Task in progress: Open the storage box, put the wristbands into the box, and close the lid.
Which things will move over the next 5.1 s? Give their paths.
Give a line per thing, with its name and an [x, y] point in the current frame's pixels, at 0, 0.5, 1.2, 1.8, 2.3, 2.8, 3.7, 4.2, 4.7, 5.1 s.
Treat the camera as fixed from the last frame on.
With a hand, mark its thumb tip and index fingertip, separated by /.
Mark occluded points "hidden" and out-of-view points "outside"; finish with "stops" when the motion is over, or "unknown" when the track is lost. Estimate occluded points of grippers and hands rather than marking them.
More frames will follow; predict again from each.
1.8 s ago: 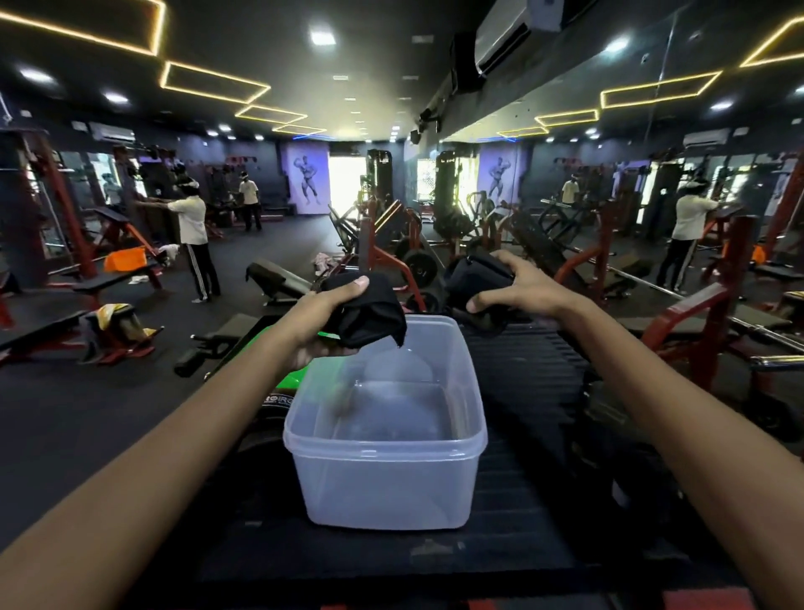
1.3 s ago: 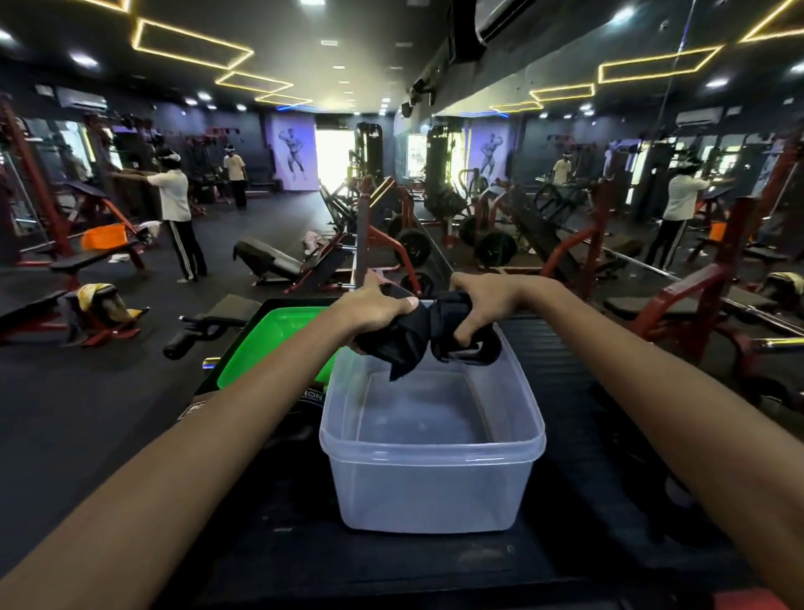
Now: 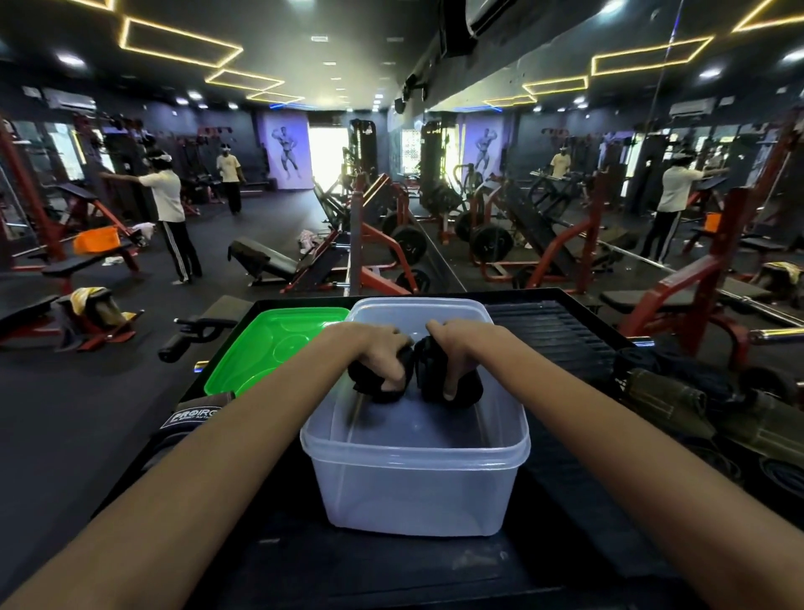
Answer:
rolled black wrist wrap: [383, 372] [392, 371] [388, 349] stops
rolled black wrist wrap: [447, 372] [447, 372] [443, 353] stops
brown PROIRON wrist wrap: [191, 424] [191, 424] [191, 424] [191, 424] [189, 440] [188, 358] [382, 385] [383, 389] [382, 390] [378, 382]
brown PROIRON wrist wrap: [280, 411] [280, 411] [280, 411] [280, 411] [278, 422] [280, 328] [448, 383] [450, 390] [450, 392] [454, 387]
left hand: [389, 381]/[405, 342] [393, 382]/[398, 334] [358, 343]/[358, 314] [205, 416]/[194, 397] [190, 473]/[194, 421] [187, 372]/[195, 334] [373, 400]/[399, 356] [377, 400]/[397, 354] [378, 392]/[400, 357] [429, 352]/[429, 325]
right hand: [451, 396]/[434, 334] [440, 397]/[434, 336] [388, 338]/[393, 307] [266, 412]/[288, 378] [272, 440]/[280, 415] [286, 346]/[296, 292] [452, 405]/[438, 357] [453, 419]/[433, 348] [456, 418]/[428, 344] [438, 351]/[447, 331]

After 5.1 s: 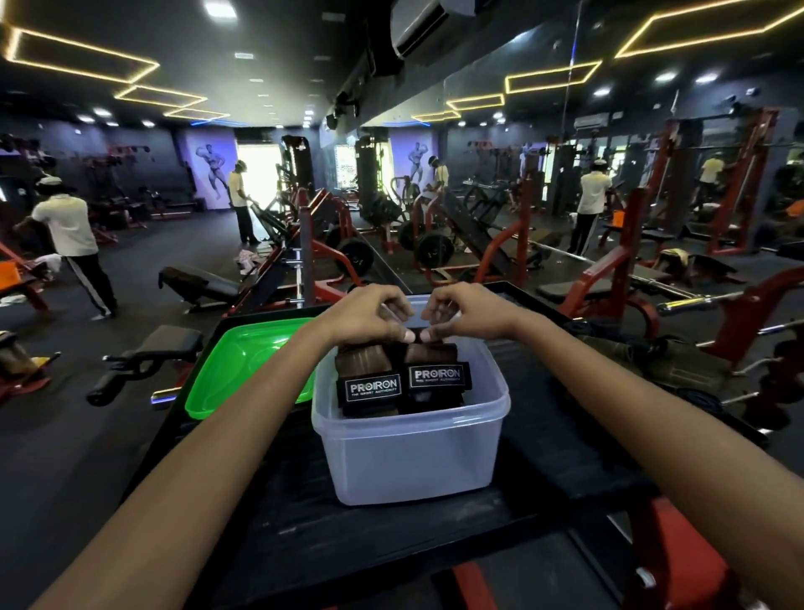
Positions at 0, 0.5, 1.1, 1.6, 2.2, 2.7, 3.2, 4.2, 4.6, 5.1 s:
olive green wrist wrap: [603, 351] [603, 351] [603, 360] [588, 361] [495, 295] [362, 373] [365, 383] [368, 391] [373, 393] [373, 395]
olive green wrist wrap: [688, 370] [688, 370] [694, 369] [694, 350] [625, 269] [450, 332] [441, 374] [447, 385] stops
left hand: [414, 340]/[411, 317] [585, 347]/[572, 322] [609, 373]/[588, 341] [593, 351]/[572, 343] [503, 276]/[482, 269] [365, 355]/[355, 349] [359, 400]/[369, 379] [393, 430]/[389, 387] [383, 414]/[385, 389] [388, 426]/[394, 381]
right hand: [422, 338]/[426, 321] [595, 336]/[599, 325] [691, 393]/[690, 373] [691, 373]/[682, 352] [629, 276]/[617, 253] [467, 342]/[446, 322] [461, 396]/[425, 371] [443, 410]/[408, 377] [441, 402]/[419, 390] [443, 404]/[428, 395]

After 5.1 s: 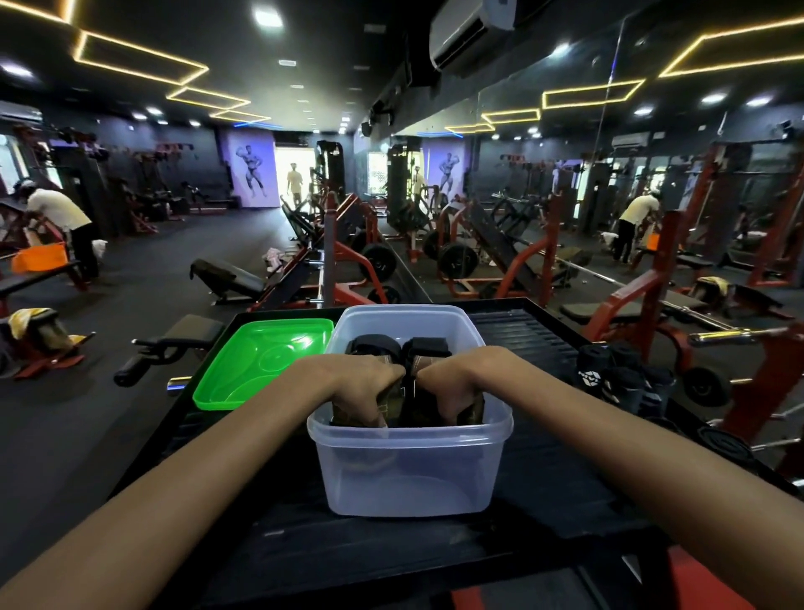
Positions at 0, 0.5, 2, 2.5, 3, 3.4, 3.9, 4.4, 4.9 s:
black rolled strap: hidden hidden [672, 448] [650, 432] [555, 325] [376, 359] [403, 411] [403, 416] hidden
black rolled strap: hidden hidden [733, 460] [709, 458] [604, 324] [446, 387] [454, 405] [450, 413] [447, 408]
left hand: [385, 435]/[396, 390] [380, 454]/[392, 382] [693, 483]/[667, 432] [688, 460]/[648, 415] [595, 349]/[542, 291] [398, 402]/[381, 337] [416, 454]/[411, 419] [416, 458]/[431, 423] [425, 431]/[418, 429]
right hand: [444, 419]/[430, 408] [429, 461]/[406, 407] [700, 431]/[686, 445] [708, 504]/[700, 452] [577, 358]/[572, 317] [444, 422]/[437, 383] [470, 425]/[442, 398] [477, 436]/[452, 425] [469, 423]/[455, 418]

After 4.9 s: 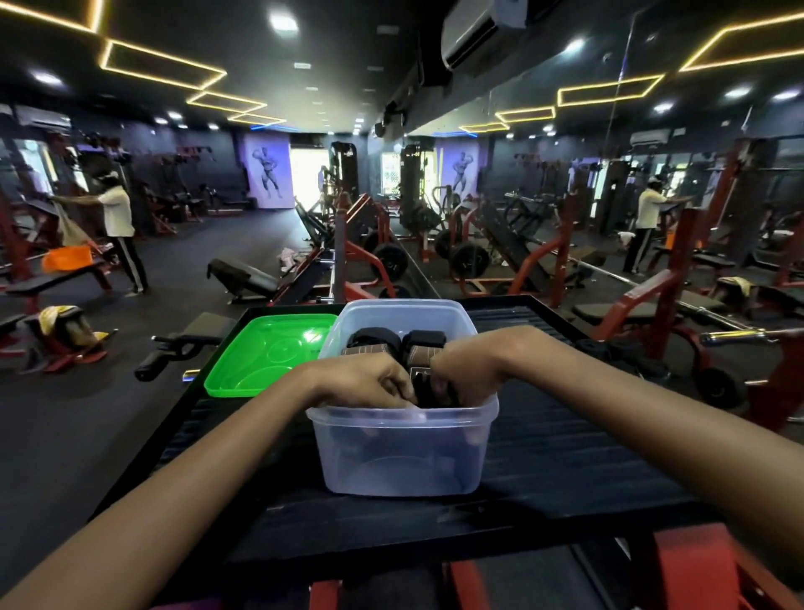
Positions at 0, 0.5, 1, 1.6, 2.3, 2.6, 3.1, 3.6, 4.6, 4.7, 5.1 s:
black wrap with grey stripes: [621, 385] [621, 385] [621, 385] [613, 380] [503, 243] [350, 331] [348, 371] hidden hidden hidden hidden
black wrap with grey stripes: [646, 391] [646, 391] [628, 379] [644, 388] [536, 291] [419, 328] [391, 361] [390, 368] [390, 372] [378, 378] [350, 397]
left hand: [417, 415]/[411, 413] [609, 368]/[595, 344] [610, 404]/[590, 367] [627, 400]/[603, 370] [508, 246]/[487, 216] [387, 344]/[369, 303] [358, 413]/[353, 377] [356, 413]/[354, 394] [343, 373]/[354, 362] [333, 371]/[348, 355] [327, 366]/[349, 355]
right hand: [459, 408]/[447, 405] [562, 342]/[570, 331] [614, 396]/[618, 361] [621, 409]/[634, 380] [531, 310]/[514, 285] [423, 347]/[415, 321] [389, 378]/[390, 349] [396, 379]/[386, 346] [393, 378]/[367, 343] [382, 388]/[364, 347] [340, 396]/[337, 387]

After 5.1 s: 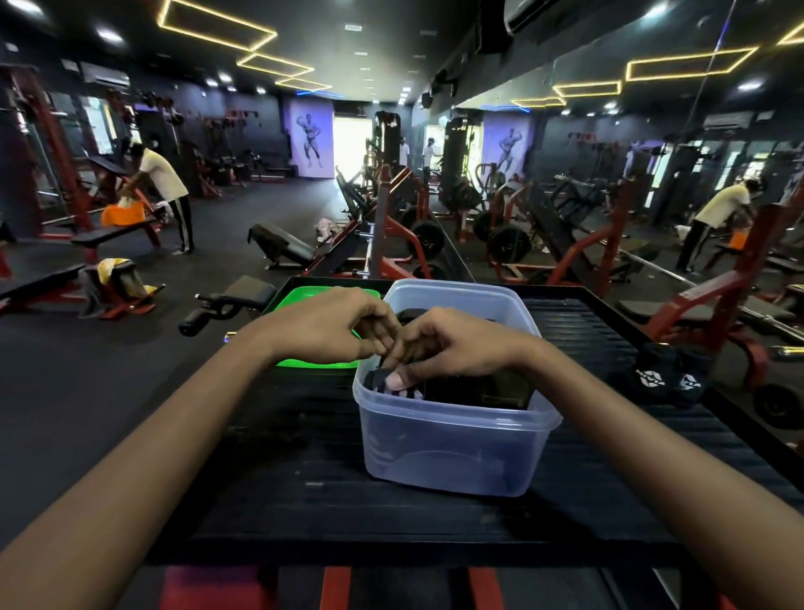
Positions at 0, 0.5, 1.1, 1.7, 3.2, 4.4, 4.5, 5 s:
black wrap with white logo: [651, 374] [653, 372] [656, 370] [685, 334] [443, 298] [445, 296] [440, 297] [418, 295]
black wrap with white logo: [687, 379] [694, 373] [702, 367] [729, 339] [472, 298] stops
left hand: [378, 348]/[401, 339] [513, 319]/[517, 304] [665, 389]/[620, 351] [710, 346]/[664, 316] [435, 316]/[436, 277] [448, 298]/[435, 270] [439, 280]/[429, 268] [316, 375]/[308, 361]
right hand: [392, 382]/[387, 371] [517, 314]/[518, 317] [685, 384]/[716, 354] [717, 336]/[720, 321] [473, 314]/[477, 288] [462, 303]/[477, 272] [461, 301]/[474, 278] [459, 304]/[477, 287]

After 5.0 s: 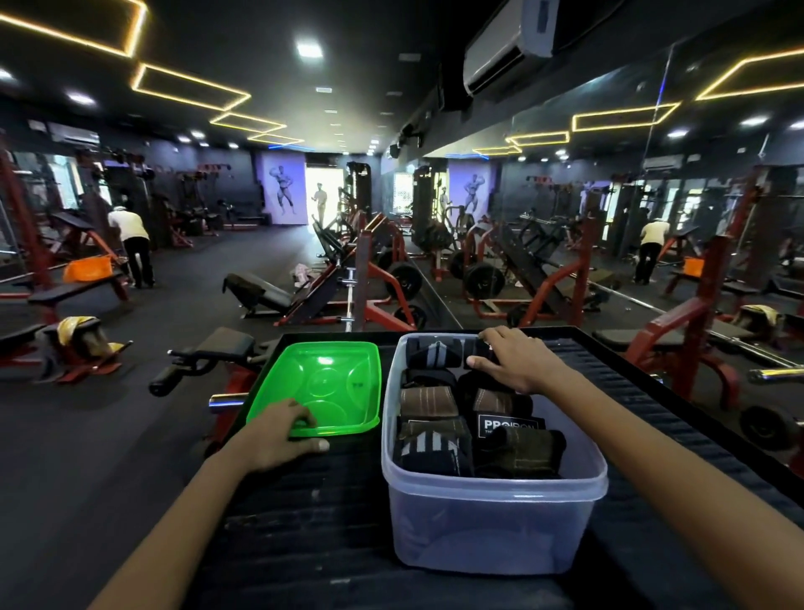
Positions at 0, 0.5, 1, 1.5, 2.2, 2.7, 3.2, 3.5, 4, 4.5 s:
green plastic lid: [319, 386] [318, 386] [319, 386] [312, 386] [300, 303] [372, 319] [479, 366] [488, 405] [483, 401] [478, 401]
left hand: [323, 444]/[312, 428] [319, 412]/[318, 398] [254, 409]/[259, 398] [302, 400]/[276, 415] [288, 332]/[283, 326] [295, 322]/[299, 319] [407, 348]/[415, 342] [404, 377]/[411, 348] [401, 372]/[415, 346] [397, 370]/[417, 365]
right hand: [468, 358]/[482, 338] [440, 340]/[447, 327] [341, 414]/[361, 398] [354, 424]/[363, 407] [355, 305]/[358, 320] [432, 323]/[432, 316] [541, 348]/[544, 364] [542, 371]/[561, 396] [535, 363]/[557, 381] [527, 362]/[547, 381]

